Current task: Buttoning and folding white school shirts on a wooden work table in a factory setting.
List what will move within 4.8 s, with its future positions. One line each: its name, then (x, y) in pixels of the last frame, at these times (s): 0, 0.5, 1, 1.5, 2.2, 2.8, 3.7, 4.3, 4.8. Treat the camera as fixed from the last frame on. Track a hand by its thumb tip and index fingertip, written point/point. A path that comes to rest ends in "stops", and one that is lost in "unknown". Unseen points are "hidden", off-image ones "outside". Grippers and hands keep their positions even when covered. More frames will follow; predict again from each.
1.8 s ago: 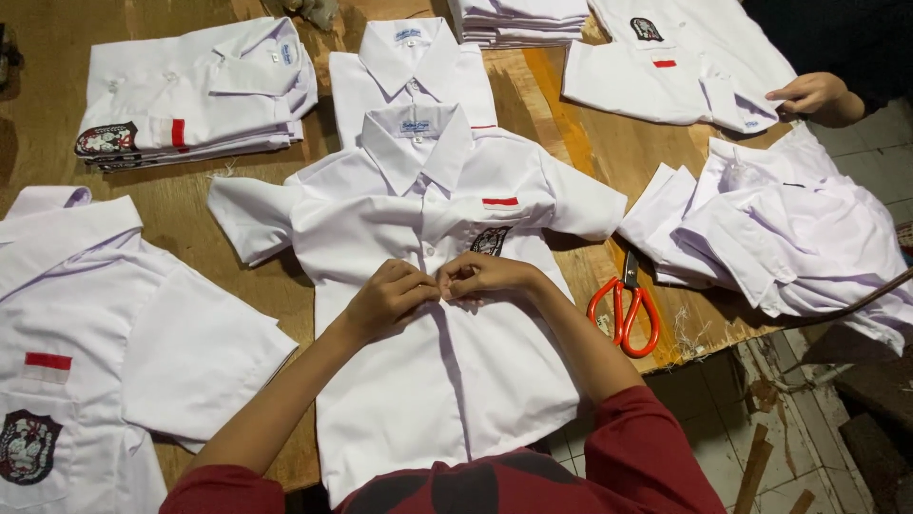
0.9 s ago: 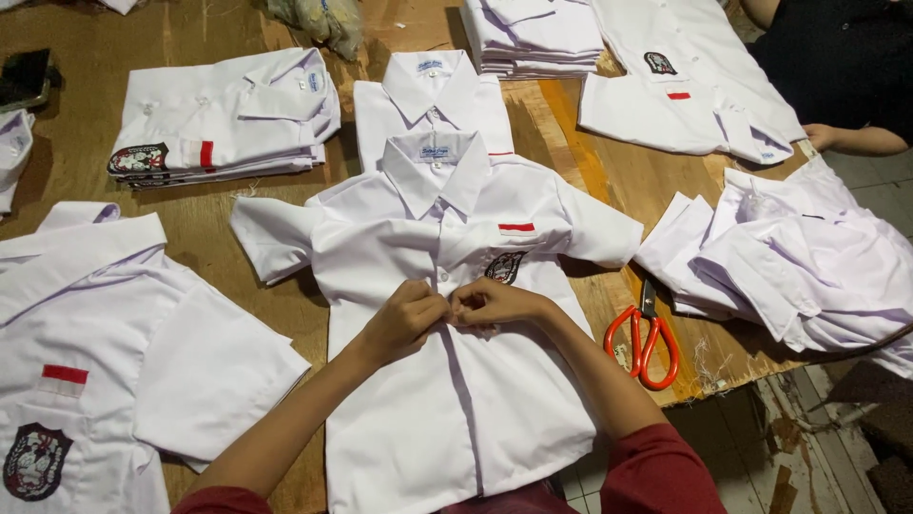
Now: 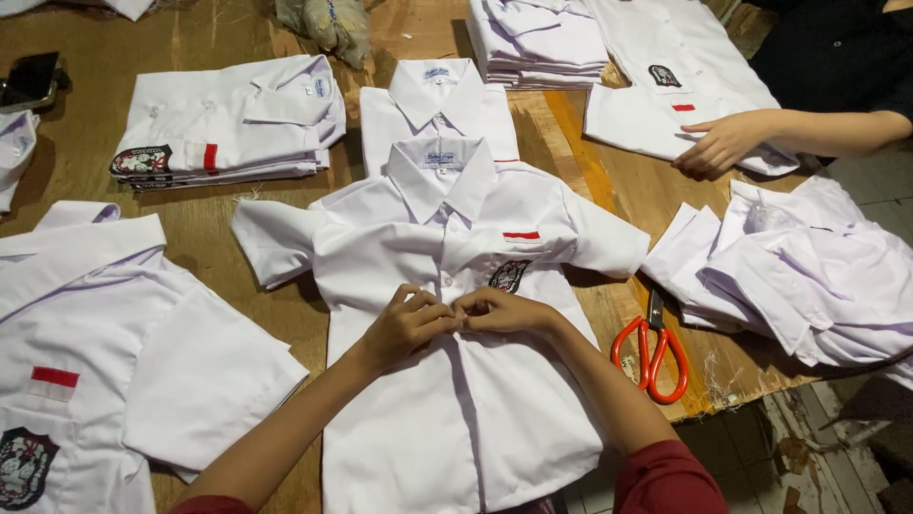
left hand: (453, 327)/(453, 329) (459, 332)/(451, 332) (458, 335)/(447, 335) (454, 312)/(435, 347) (458, 326)/(448, 345) (455, 313)/(448, 346) (458, 322)/(447, 346) (458, 323)/(444, 339) (423, 314)/(411, 323)
right hand: (462, 327)/(467, 331) (458, 329)/(457, 337) (457, 332)/(463, 339) (465, 327)/(474, 329) (466, 325)/(475, 328) (465, 327)/(477, 328) (462, 332)/(472, 338) (461, 324)/(467, 333) (478, 303)/(481, 317)

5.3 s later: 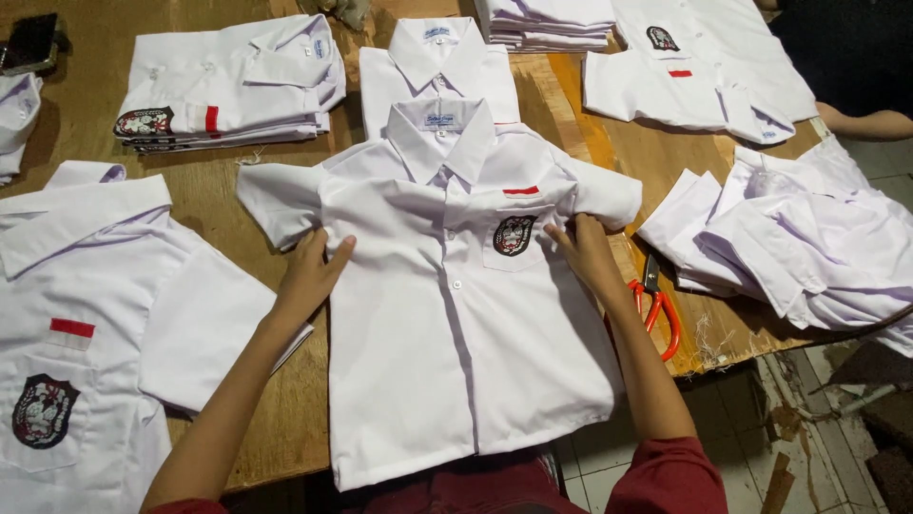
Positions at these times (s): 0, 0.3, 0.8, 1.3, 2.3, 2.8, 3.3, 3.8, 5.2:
white short-sleeved school shirt: (456, 286) (452, 263) (449, 247) (450, 244) (450, 260) (449, 255) stops
left hand: (351, 240)/(329, 262) (297, 169)/(304, 188) (340, 190)/(301, 174) (419, 370)/(415, 358) (437, 334)/(445, 316) (437, 252)/(455, 233) (437, 304)/(443, 294) (446, 297)/(446, 292) (449, 291)/(443, 280)
right hand: (538, 228)/(565, 231) (589, 165)/(596, 172) (559, 167)/(570, 175) (480, 372)/(466, 330) (502, 345)/(473, 303) (449, 376)/(451, 328) (443, 316)/(464, 304) (449, 306)/(460, 299) (455, 285)/(455, 282)

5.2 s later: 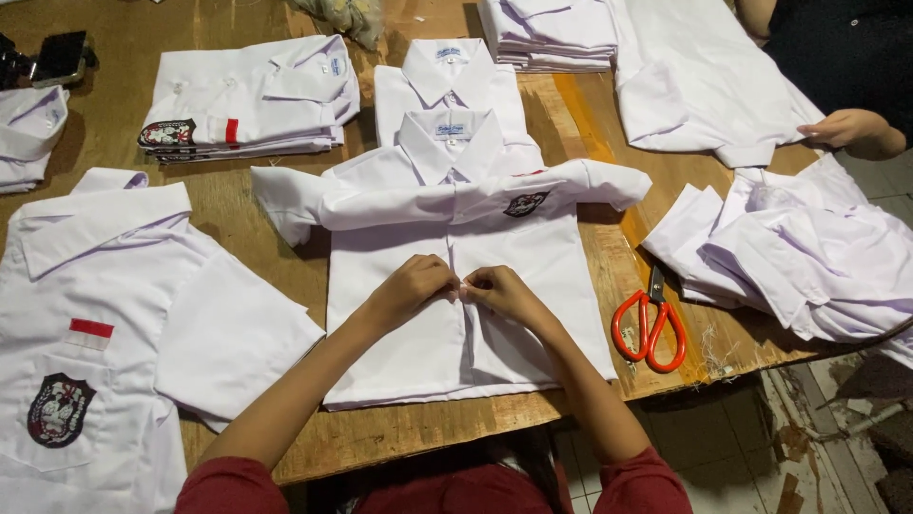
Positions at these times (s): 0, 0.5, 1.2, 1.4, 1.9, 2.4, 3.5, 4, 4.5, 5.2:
left hand: (459, 297)/(453, 287) (458, 289)/(451, 286) (457, 286)/(457, 279) (459, 285)/(469, 270) (460, 280)/(454, 275) (454, 280)/(452, 277) (463, 282)/(460, 276) (464, 279)/(457, 281) (465, 277)/(458, 274) (468, 276)/(461, 274)
right hand: (464, 293)/(464, 290) (453, 298)/(460, 288) (455, 292)/(463, 286) (458, 292)/(466, 287) (458, 287)/(466, 284) (460, 290)/(466, 282) (464, 295)/(471, 286) (471, 290)/(473, 287) (470, 287)/(471, 286) (473, 287)/(475, 275)

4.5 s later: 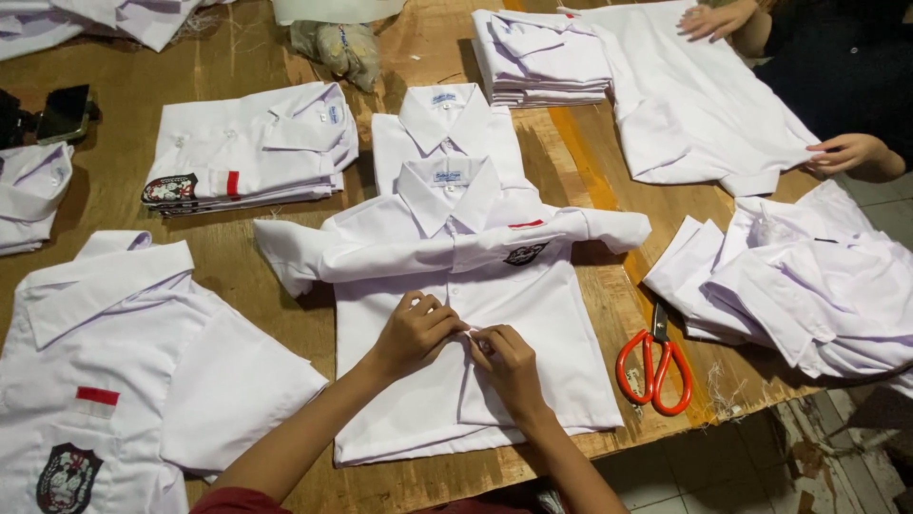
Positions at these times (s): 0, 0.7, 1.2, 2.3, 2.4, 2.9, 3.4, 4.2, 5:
white short-sleeved school shirt: (459, 306) (462, 302) (462, 301) (461, 304) (460, 305) (462, 304) (463, 310) (464, 321) (466, 347)
left hand: (466, 330)/(459, 327) (469, 328)/(462, 326) (467, 329)/(461, 329) (464, 340)/(463, 339) (466, 342)/(462, 340) (467, 340)/(462, 342) (434, 365)/(431, 340) (353, 435)/(352, 407) (347, 421)/(347, 397)
right hand: (471, 339)/(473, 339) (475, 338)/(476, 326) (473, 339)/(475, 341) (472, 337)/(481, 348) (472, 336)/(480, 348) (472, 337)/(477, 350) (533, 365)/(533, 364) (624, 376)/(622, 371) (604, 381)/(602, 355)

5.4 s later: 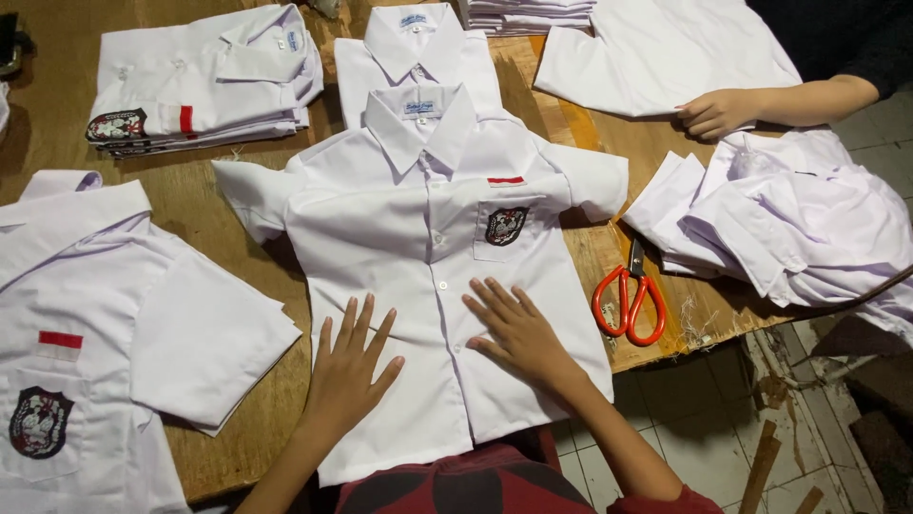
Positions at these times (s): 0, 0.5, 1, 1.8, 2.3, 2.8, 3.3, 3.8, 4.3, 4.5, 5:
white short-sleeved school shirt: (439, 283) (441, 282) (441, 280) (456, 273) (406, 118) (401, 192) (428, 270) (431, 269) (429, 268) (431, 266) (429, 277)
left hand: (400, 359)/(393, 309) (384, 297)/(389, 292) (492, 158)/(490, 116) (344, 156)/(295, 148) (155, 21)/(145, 10) (189, 268)/(210, 223) (306, 302)/(308, 289) (369, 311)/(361, 280) (389, 255)/(393, 249) (374, 270)/(365, 257) (280, 463)/(290, 449)
right hand: (469, 343)/(463, 295) (535, 278)/(521, 271) (530, 331)/(520, 321) (619, 314)/(617, 307) (703, 104)/(679, 108) (639, 244)/(662, 283) (570, 360)/(559, 359) (489, 283)/(477, 273) (406, 245)/(406, 241) (472, 218)/(470, 227) (620, 277)/(618, 270)

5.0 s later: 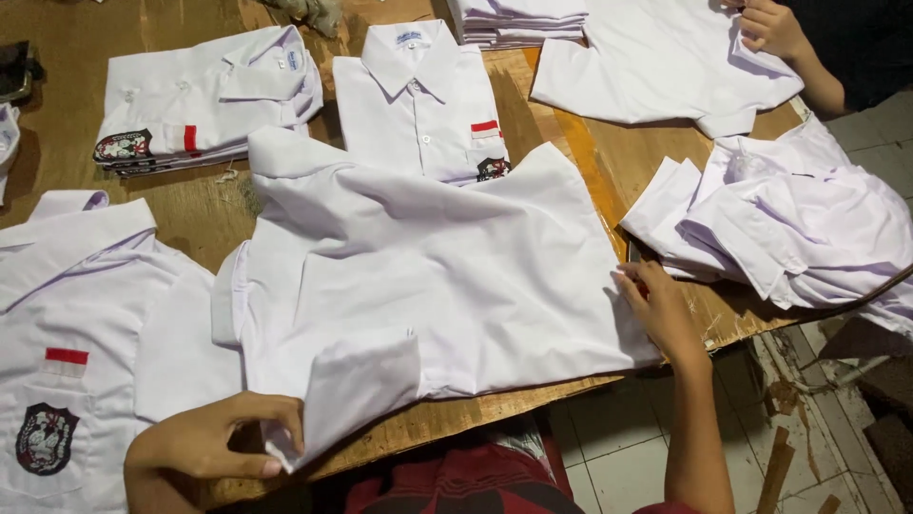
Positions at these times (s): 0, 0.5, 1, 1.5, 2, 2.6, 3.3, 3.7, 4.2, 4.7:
white short-sleeved school shirt: (428, 283) (425, 291) (427, 291) (431, 288) (430, 302) (430, 309) (434, 279) stops
left hand: (283, 469)/(293, 457) (279, 446)/(319, 453) (299, 359)/(268, 393) (285, 365)/(248, 332) (271, 449)/(255, 409) (283, 193)/(265, 203) (259, 149)/(253, 119) (266, 165)/(257, 126) (245, 129)/(247, 136) (263, 134)/(253, 145)
right hand: (618, 279)/(616, 272) (617, 305)/(635, 322) (626, 287)/(637, 295) (638, 288)/(646, 292) (636, 308)/(651, 310) (552, 166)/(570, 183) (617, 132)/(639, 112) (614, 114)/(611, 117) (619, 107)/(621, 113) (607, 118)/(615, 115)

